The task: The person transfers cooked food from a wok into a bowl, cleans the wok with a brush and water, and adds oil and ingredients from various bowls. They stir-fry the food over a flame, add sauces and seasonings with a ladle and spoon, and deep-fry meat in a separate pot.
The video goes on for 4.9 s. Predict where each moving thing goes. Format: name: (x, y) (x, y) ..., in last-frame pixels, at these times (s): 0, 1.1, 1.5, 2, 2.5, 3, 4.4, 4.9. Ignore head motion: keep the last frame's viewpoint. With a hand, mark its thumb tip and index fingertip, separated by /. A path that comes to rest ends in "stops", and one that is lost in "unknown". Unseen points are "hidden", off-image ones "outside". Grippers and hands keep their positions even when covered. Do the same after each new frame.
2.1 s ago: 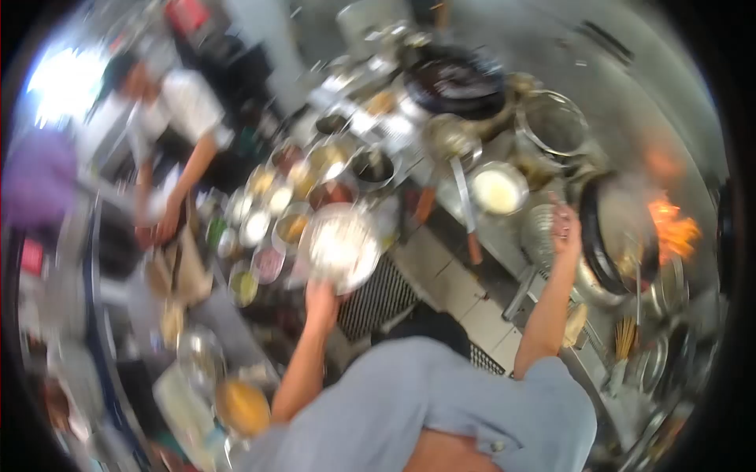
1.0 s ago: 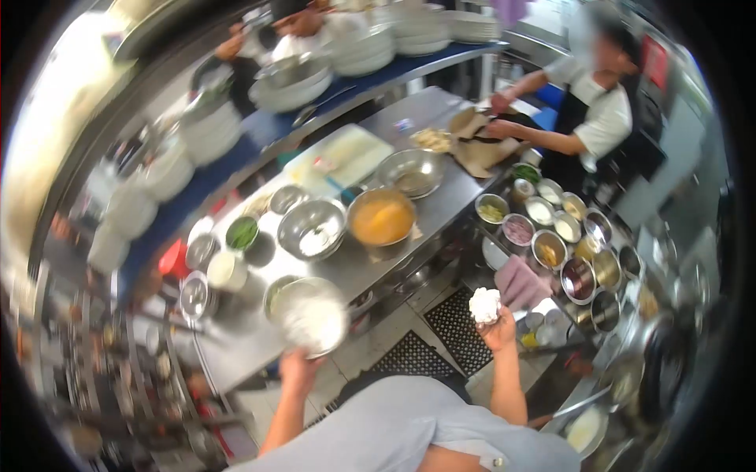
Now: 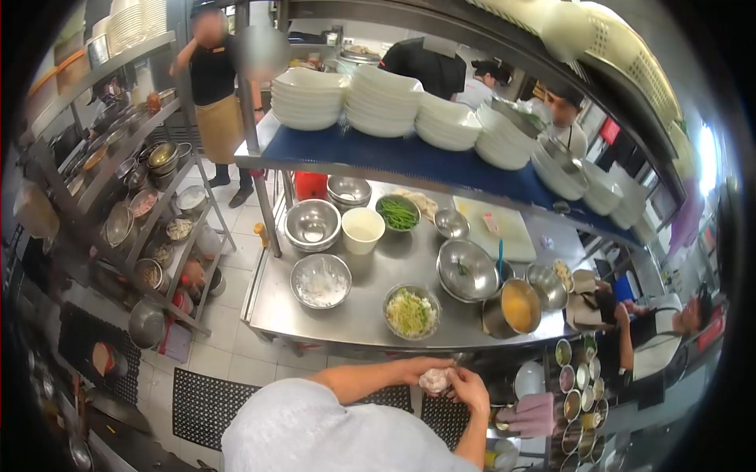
handful of floured raw meat: (435, 380) (484, 378) (526, 410) (588, 444) outside outside outside hidden
left hand: (452, 359)/(457, 374) (490, 377)/(495, 375) (537, 406)/(536, 411) (598, 433)/(592, 446) outside unknown
right hand: (451, 371)/(450, 370) (500, 382)/(498, 382) (572, 461)/(574, 457) unknown

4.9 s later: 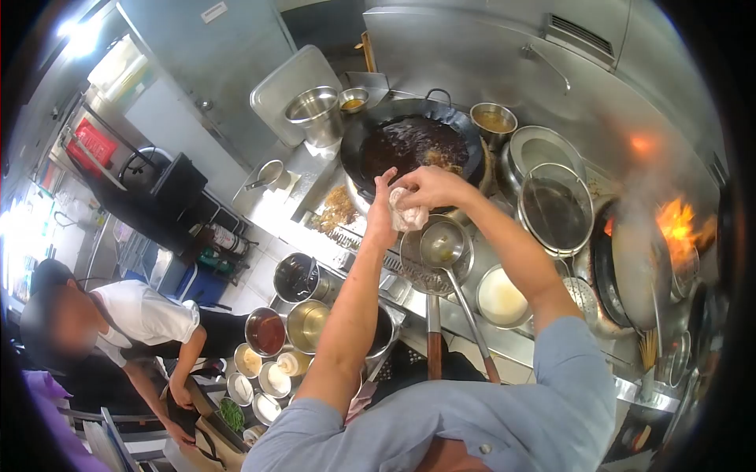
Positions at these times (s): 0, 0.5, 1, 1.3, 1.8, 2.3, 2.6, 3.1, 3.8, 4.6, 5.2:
handful of floured raw meat: (409, 211) (420, 206) (419, 199) (407, 208) (406, 202) (411, 203) (410, 207) (396, 222) (390, 211) (396, 197) (399, 182)
left hand: (380, 178)/(398, 173) (414, 187)/(421, 182) (408, 178)/(416, 176) (397, 186)/(405, 185) (390, 178)/(397, 177) (401, 179)/(405, 178) (401, 183)/(406, 186) (390, 200)/(393, 202) (367, 187)/(376, 178) (370, 169)/(399, 173) (385, 168)/(400, 160)
right hand: (405, 203)/(400, 191) (422, 181)/(417, 180) (428, 169)/(419, 164) (438, 151)/(438, 153) (408, 178)/(405, 172) (406, 173)/(403, 173) (404, 166)/(403, 168) (385, 183)/(388, 190) (401, 170)/(400, 168) (444, 161)/(441, 142) (418, 150)/(412, 148)

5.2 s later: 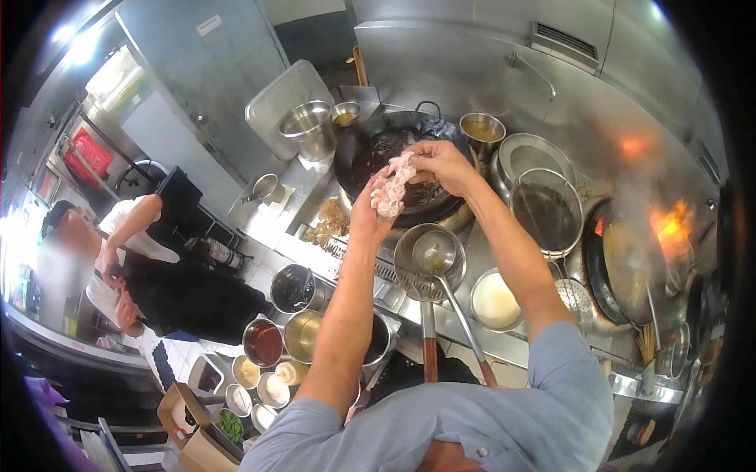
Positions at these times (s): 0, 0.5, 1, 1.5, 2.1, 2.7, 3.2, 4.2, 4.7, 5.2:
handful of floured raw meat: (391, 191) (407, 203) (396, 203) (400, 201) (410, 199) (405, 200) (391, 199) (385, 213) (394, 196) (386, 194)
left hand: (378, 178)/(392, 170) (415, 188)/(412, 187) (384, 184)/(397, 185) (388, 179)/(398, 175) (407, 178)/(404, 178) (390, 175)/(400, 178) (374, 177)/(395, 181) (381, 196)/(386, 196) (380, 190)/(387, 183) (372, 190)/(384, 180)
right hand: (408, 160)/(403, 158) (415, 169)/(412, 168) (423, 167)/(419, 153) (414, 164)/(407, 155) (415, 166)/(409, 160) (419, 166)/(420, 162) (396, 196)/(387, 184) (426, 180)/(429, 178) (400, 179)/(396, 179) (417, 176)/(415, 161)

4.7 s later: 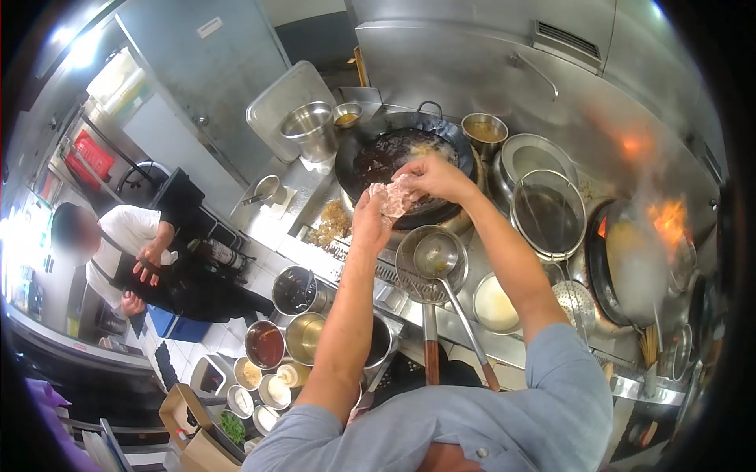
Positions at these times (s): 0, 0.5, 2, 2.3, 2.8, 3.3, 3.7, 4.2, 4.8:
handful of floured raw meat: (395, 198) (387, 197) (390, 196) (383, 198) (385, 199) (387, 207) (385, 207) (382, 200) (380, 211)
left hand: (380, 193)/(388, 185) (373, 193)/(384, 182) (383, 184)/(389, 183) (374, 187)/(383, 184) (387, 187)/(388, 188) (389, 188)/(395, 193) (376, 195)/(390, 193) (392, 203)/(372, 198) (384, 223)/(377, 220)
right hand: (401, 181)/(397, 181) (418, 178)/(417, 163) (403, 168)/(401, 168) (429, 179)/(429, 170) (392, 176)/(389, 176) (393, 170)/(392, 172) (432, 179)/(430, 175) (385, 192)/(384, 191) (393, 200)/(396, 199)

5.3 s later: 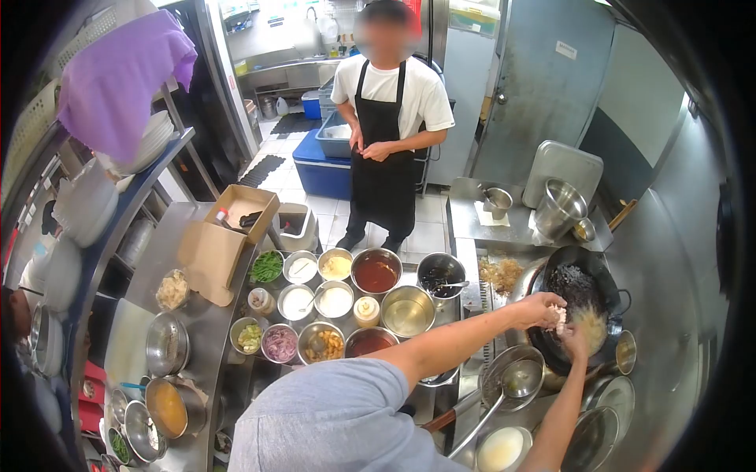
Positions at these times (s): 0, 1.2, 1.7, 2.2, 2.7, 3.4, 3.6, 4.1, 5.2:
left hand: (559, 315)/(563, 311) (576, 315)/(577, 319) (561, 320)/(564, 313) (565, 304)/(562, 298) (615, 348)/(625, 341) outside unknown
right hand: (566, 329)/(569, 329) (589, 329)/(586, 328) (595, 343)/(597, 336) outside/(493, 471) outside unknown

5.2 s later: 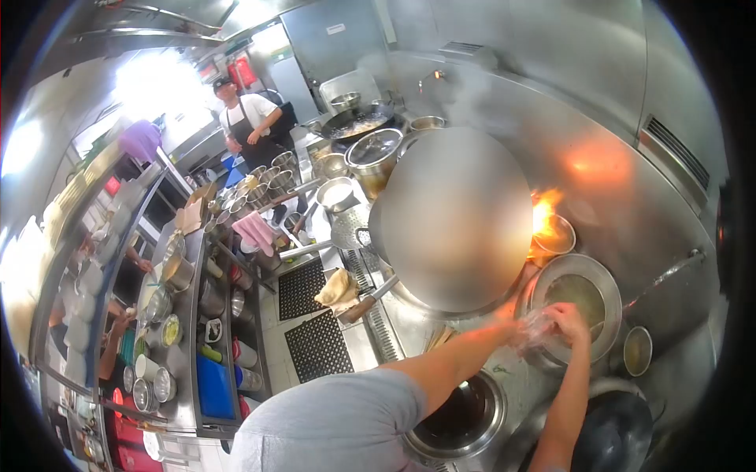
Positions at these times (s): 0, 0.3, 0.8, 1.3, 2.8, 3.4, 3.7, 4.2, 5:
long steel wok ladle with wooden grip: (385, 289) (385, 289) (385, 289) hidden (394, 271) (393, 261) stops
left hand: (520, 347)/(519, 346) (529, 329)/(527, 328) (524, 320)/(521, 309) (335, 375)/(344, 366) (258, 317)/(263, 318) (247, 336)/(250, 336) (248, 335)/(251, 336) (249, 338)/(252, 339) (237, 366)/(240, 365)
right hand: (558, 311)/(554, 309) (554, 310)/(549, 312) (484, 317)/(487, 315) (302, 378)/(302, 368) (359, 302)/(372, 298) (350, 359)/(356, 360) (355, 360)/(362, 361) (350, 357)/(359, 359) (335, 353)/(346, 357)

